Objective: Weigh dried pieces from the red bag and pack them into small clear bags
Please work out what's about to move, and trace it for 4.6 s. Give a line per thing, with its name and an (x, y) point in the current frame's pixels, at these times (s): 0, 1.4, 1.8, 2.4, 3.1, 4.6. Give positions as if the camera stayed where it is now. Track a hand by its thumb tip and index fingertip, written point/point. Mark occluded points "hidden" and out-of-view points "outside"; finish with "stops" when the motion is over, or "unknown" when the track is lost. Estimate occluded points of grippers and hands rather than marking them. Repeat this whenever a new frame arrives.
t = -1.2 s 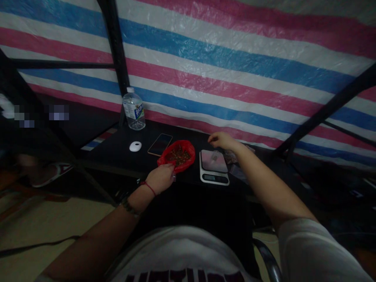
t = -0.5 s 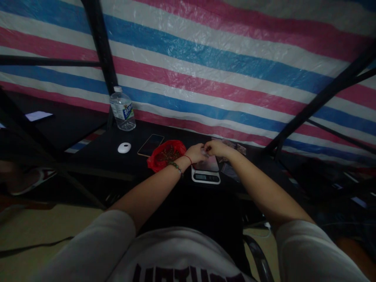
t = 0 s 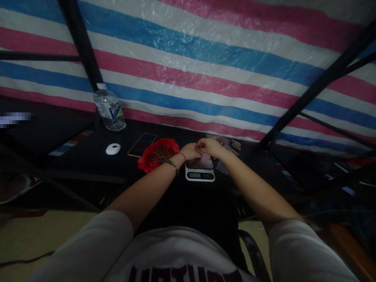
left hand: (202, 157)/(199, 152) (190, 156)/(188, 145) (175, 174)/(175, 164) (151, 167)/(156, 164) (152, 169)/(156, 168) (152, 170)/(157, 168)
right hand: (202, 149)/(198, 147) (211, 154)/(211, 153) (199, 147)/(197, 149) (168, 152)/(163, 152) (170, 156)/(169, 152) (198, 151)/(194, 148)

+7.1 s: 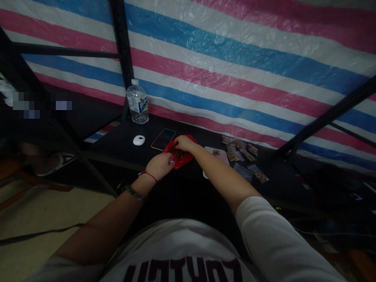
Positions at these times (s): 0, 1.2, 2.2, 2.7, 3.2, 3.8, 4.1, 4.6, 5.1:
right hand: (177, 147)/(174, 147) (180, 147)/(178, 147) (181, 148)/(178, 147) (180, 150)/(177, 149) (184, 148)/(179, 147) (188, 147)/(184, 146) (205, 138)/(202, 136) (219, 151)/(216, 149) (218, 153)/(216, 150)

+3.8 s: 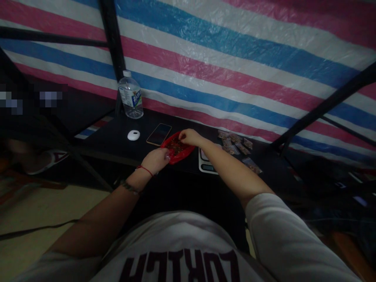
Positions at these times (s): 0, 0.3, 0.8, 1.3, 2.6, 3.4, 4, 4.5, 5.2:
left hand: (168, 157)/(168, 157) (168, 158)/(169, 156) (169, 158)/(169, 156) (168, 158)/(170, 155) (176, 161)/(176, 156) unknown
right hand: (184, 141)/(179, 140) (200, 132)/(198, 130) (215, 145)/(212, 143) (213, 147)/(211, 144) (234, 144)/(228, 139) (218, 153)/(215, 149) (198, 147)/(193, 146) (181, 156)/(179, 153) (185, 147)/(181, 148)

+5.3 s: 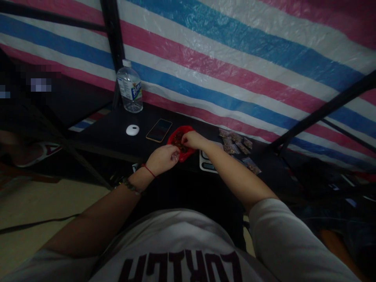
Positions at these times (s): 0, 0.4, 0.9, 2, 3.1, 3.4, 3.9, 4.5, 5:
left hand: (176, 156)/(179, 155) (177, 156)/(179, 156) (177, 156)/(179, 156) (178, 156)/(179, 157) (178, 157)/(179, 156) (177, 157)/(179, 157) (178, 156)/(179, 156) (181, 158)/(183, 152) (192, 171)/(199, 156)
right hand: (185, 145)/(182, 145) (184, 150)/(180, 149) (183, 148)/(179, 147) (210, 139)/(207, 138) (215, 146)/(212, 144) (214, 146)/(212, 145) (213, 146)/(212, 145) (234, 140)/(228, 134) (193, 171)/(187, 173)

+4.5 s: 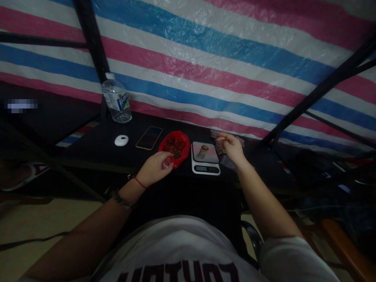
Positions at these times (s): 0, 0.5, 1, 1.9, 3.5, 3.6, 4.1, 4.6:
small clear zip bag: hidden hidden (190, 179) (229, 156) (228, 159) (228, 159) (231, 159) (218, 168)
left hand: (172, 165)/(174, 158) (183, 176)/(189, 160) (189, 179)/(194, 161) (175, 154)/(178, 154) unknown
right hand: (222, 141)/(217, 136) (183, 176)/(178, 179) (195, 186)/(192, 182) (235, 156)/(235, 160) (232, 156)/(234, 161) (232, 156)/(234, 161) (236, 155)/(236, 159) (226, 158)/(221, 166)

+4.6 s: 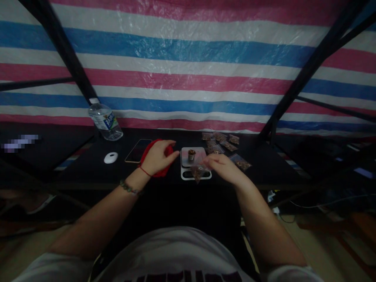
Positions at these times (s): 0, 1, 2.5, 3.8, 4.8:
small metal cup: (192, 156) (192, 156) (194, 153) (182, 161) (192, 154)
small clear zip bag: (199, 172) (176, 182) (173, 154) (174, 166) (168, 173)
left hand: (178, 154)/(176, 145) (176, 188)/(183, 171) (180, 157)/(177, 150) (183, 172)/(180, 160) (173, 162)/(174, 152)
right hand: (205, 160)/(203, 169) (181, 184)/(181, 183) (191, 158)/(192, 150) (182, 168)/(179, 157) (191, 159)/(189, 148)

